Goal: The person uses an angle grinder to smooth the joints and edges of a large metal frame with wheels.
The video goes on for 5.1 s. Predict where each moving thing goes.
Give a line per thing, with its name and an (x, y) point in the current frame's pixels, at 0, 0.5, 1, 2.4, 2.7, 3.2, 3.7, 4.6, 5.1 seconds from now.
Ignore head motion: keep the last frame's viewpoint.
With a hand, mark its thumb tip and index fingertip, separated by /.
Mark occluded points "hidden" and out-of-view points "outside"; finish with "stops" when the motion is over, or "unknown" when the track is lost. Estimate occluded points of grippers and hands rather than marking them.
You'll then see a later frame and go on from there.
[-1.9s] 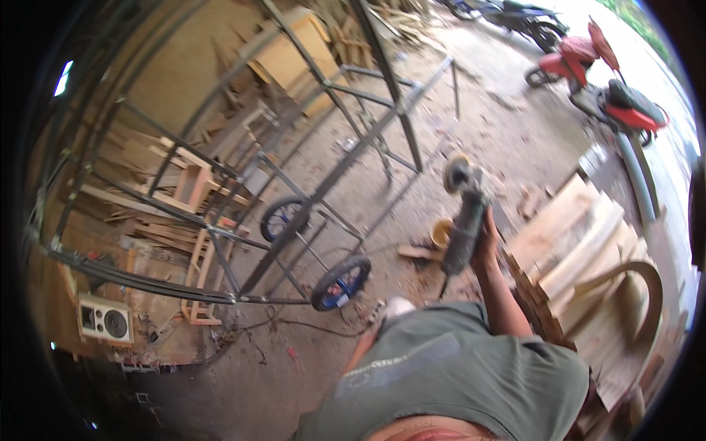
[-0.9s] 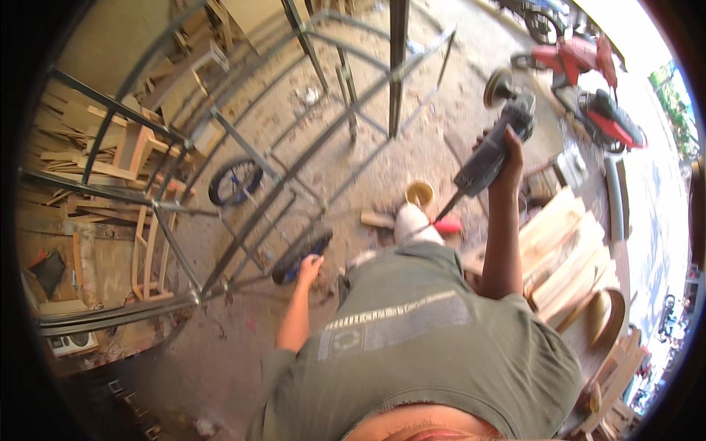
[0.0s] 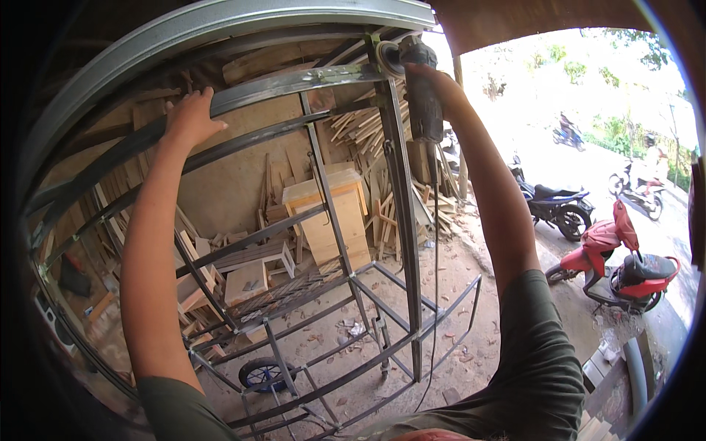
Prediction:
angle grinder: (421, 88) (419, 84) (426, 89) (399, 82) (401, 83) (429, 88) (413, 83) (424, 87) (424, 85)
left hand: (219, 126)/(207, 90) (217, 118)/(207, 95) (215, 118)/(204, 94) (215, 116)/(206, 95) (215, 116)/(206, 97) (211, 116)/(205, 97) stops
right hand: (417, 65)/(407, 75) (410, 61)/(404, 68) (409, 66)/(408, 75) (388, 68)/(390, 64) (391, 79)/(393, 72) (420, 83)/(423, 77) (405, 87)/(410, 73) (415, 87)/(416, 79) (414, 84)/(417, 73)

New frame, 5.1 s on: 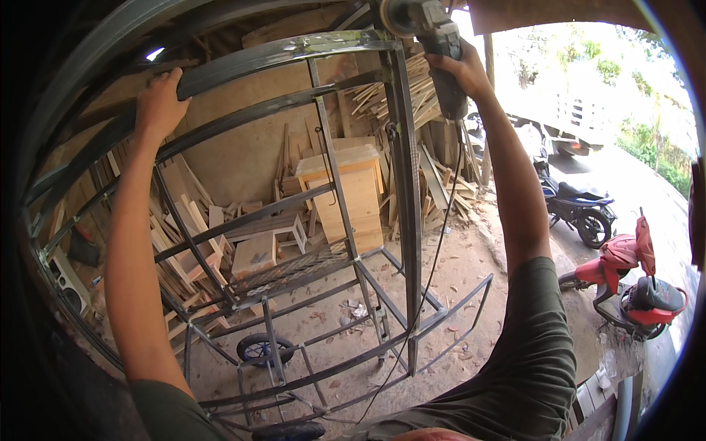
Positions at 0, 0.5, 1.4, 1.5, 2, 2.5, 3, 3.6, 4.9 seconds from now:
angle grinder: (442, 57) (443, 53) (422, 51) (422, 51) (405, 46) (418, 44) (416, 47) (380, 43) (383, 41)
left hand: (183, 96)/(177, 71) (185, 94)/(180, 69) (186, 93)/(179, 72) (187, 93)/(180, 72) (186, 93)/(181, 72) (190, 92)/(185, 66) (189, 93)/(182, 68) (190, 93)/(181, 70) (167, 106)/(159, 75)
right hand: (430, 55)/(435, 43) (429, 59)/(435, 42) (405, 50)/(409, 32) (404, 50)/(408, 32) (381, 45)/(388, 24) (400, 44)/(408, 27) (401, 51)/(407, 34) (359, 56)/(370, 33) (363, 51)/(373, 28)

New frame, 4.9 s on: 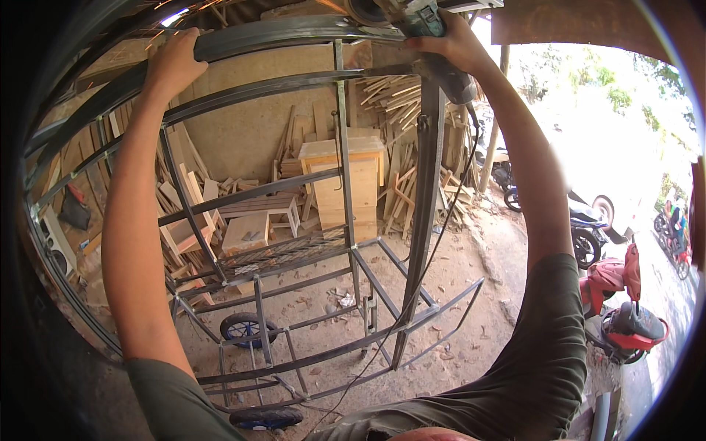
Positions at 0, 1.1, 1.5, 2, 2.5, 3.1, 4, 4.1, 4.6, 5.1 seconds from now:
angle grinder: (430, 39) (421, 36) (452, 56) (406, 104) (423, 120) (307, 102) (366, 108) (382, 109) (440, 106) (411, 110)
left hand: (197, 62)/(194, 30) (198, 61)/(195, 32) (201, 61)/(197, 34) (200, 62)/(198, 35) (193, 64)/(194, 35) (160, 84)/(165, 54) stops
right hand: (412, 44)/(421, 24) (400, 43)/(408, 24) (434, 55)/(442, 42) (388, 108)/(402, 92) (408, 120)/(418, 113) (286, 116)/(313, 98) (346, 114)/(374, 103) (365, 109)/(388, 99) (426, 100)/(433, 94) (393, 104)/(404, 91)

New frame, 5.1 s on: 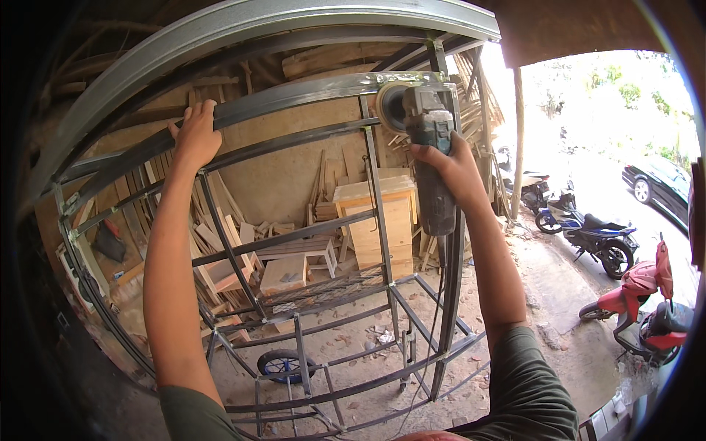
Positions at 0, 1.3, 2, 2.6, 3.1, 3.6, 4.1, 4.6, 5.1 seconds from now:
angle grinder: (431, 154) (353, 177) (324, 163) (336, 320) (360, 389) (378, 399) (393, 431) outside outside
left hand: (207, 134)/(211, 106) (198, 142)/(200, 98) (154, 161)/(170, 94) (342, 368)/(332, 360) (373, 428)/(371, 419) outside outside outside outside
right hand: (415, 151)/(423, 137) (375, 161)/(366, 159) (353, 149)/(332, 143) (341, 307)/(329, 312) (367, 383)/(359, 380) (371, 396)/(377, 389) (394, 423)/(398, 422) outside outside

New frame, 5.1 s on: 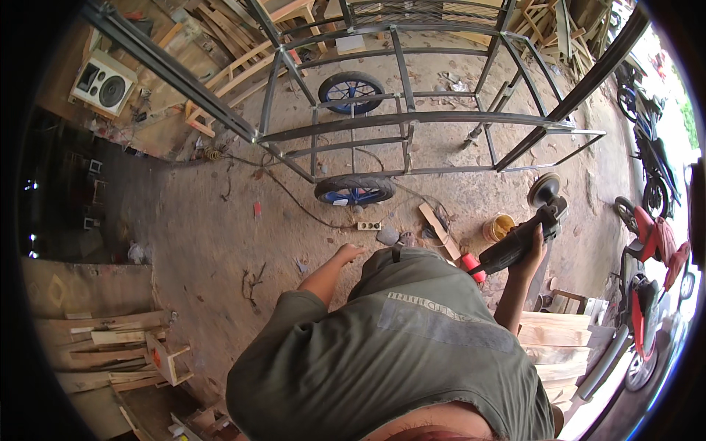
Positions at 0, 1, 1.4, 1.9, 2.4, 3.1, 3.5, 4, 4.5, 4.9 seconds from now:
angle grinder: (521, 238) (470, 301) (404, 296) (344, 292) (353, 303) (375, 317) (385, 322) (393, 328) (436, 298) (485, 264)
left hand: (368, 249)/(358, 257) (346, 314)/(342, 323) (300, 306)/(302, 308) (260, 290)/(263, 293) (269, 288)/(271, 289) (281, 283)/(282, 283) (284, 278)/(284, 280) (291, 280)/(289, 281) (312, 254)/(309, 254) (373, 202)/(373, 200)
right hand: (538, 228)/(532, 222) (490, 287)/(480, 282) (419, 279)/(413, 273) (356, 278)/(352, 278) (369, 294)/(370, 287) (395, 314)/(394, 304) (405, 321)/(403, 311) (422, 340)/(412, 319) (460, 307)/(454, 290) (506, 269)/(496, 255)

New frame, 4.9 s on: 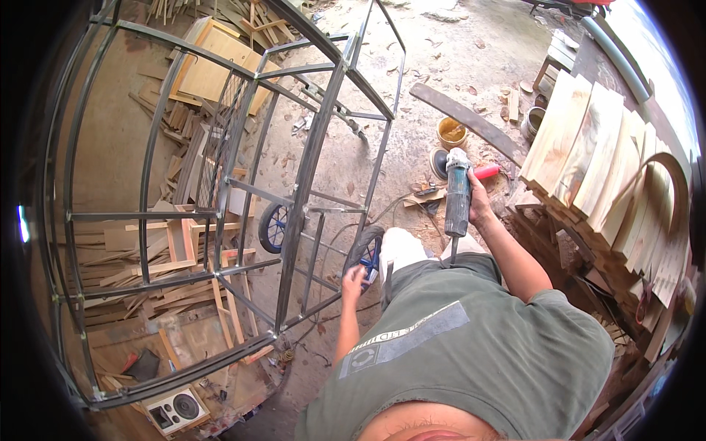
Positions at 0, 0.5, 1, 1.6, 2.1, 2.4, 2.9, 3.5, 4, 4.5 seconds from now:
angle grinder: (457, 192) (419, 147) (386, 108) (395, 78) (412, 82) (405, 97) (401, 111) (390, 120) stops
left hand: (362, 270)/(363, 268) (297, 64)/(282, 60) (314, 26)/(305, 21) (283, 23)/(275, 27) (351, 20)/(331, 23) (359, 27)/(350, 34) (338, 28)/(336, 34) (335, 24)/(332, 28) stops
right hand: (471, 169)/(452, 175) (434, 130)/(414, 134) (404, 91)/(388, 92) (414, 68)/(398, 66) (431, 76)/(418, 74) (424, 92)/(411, 90) (416, 106)/(404, 106) (397, 111)/(390, 117) stops

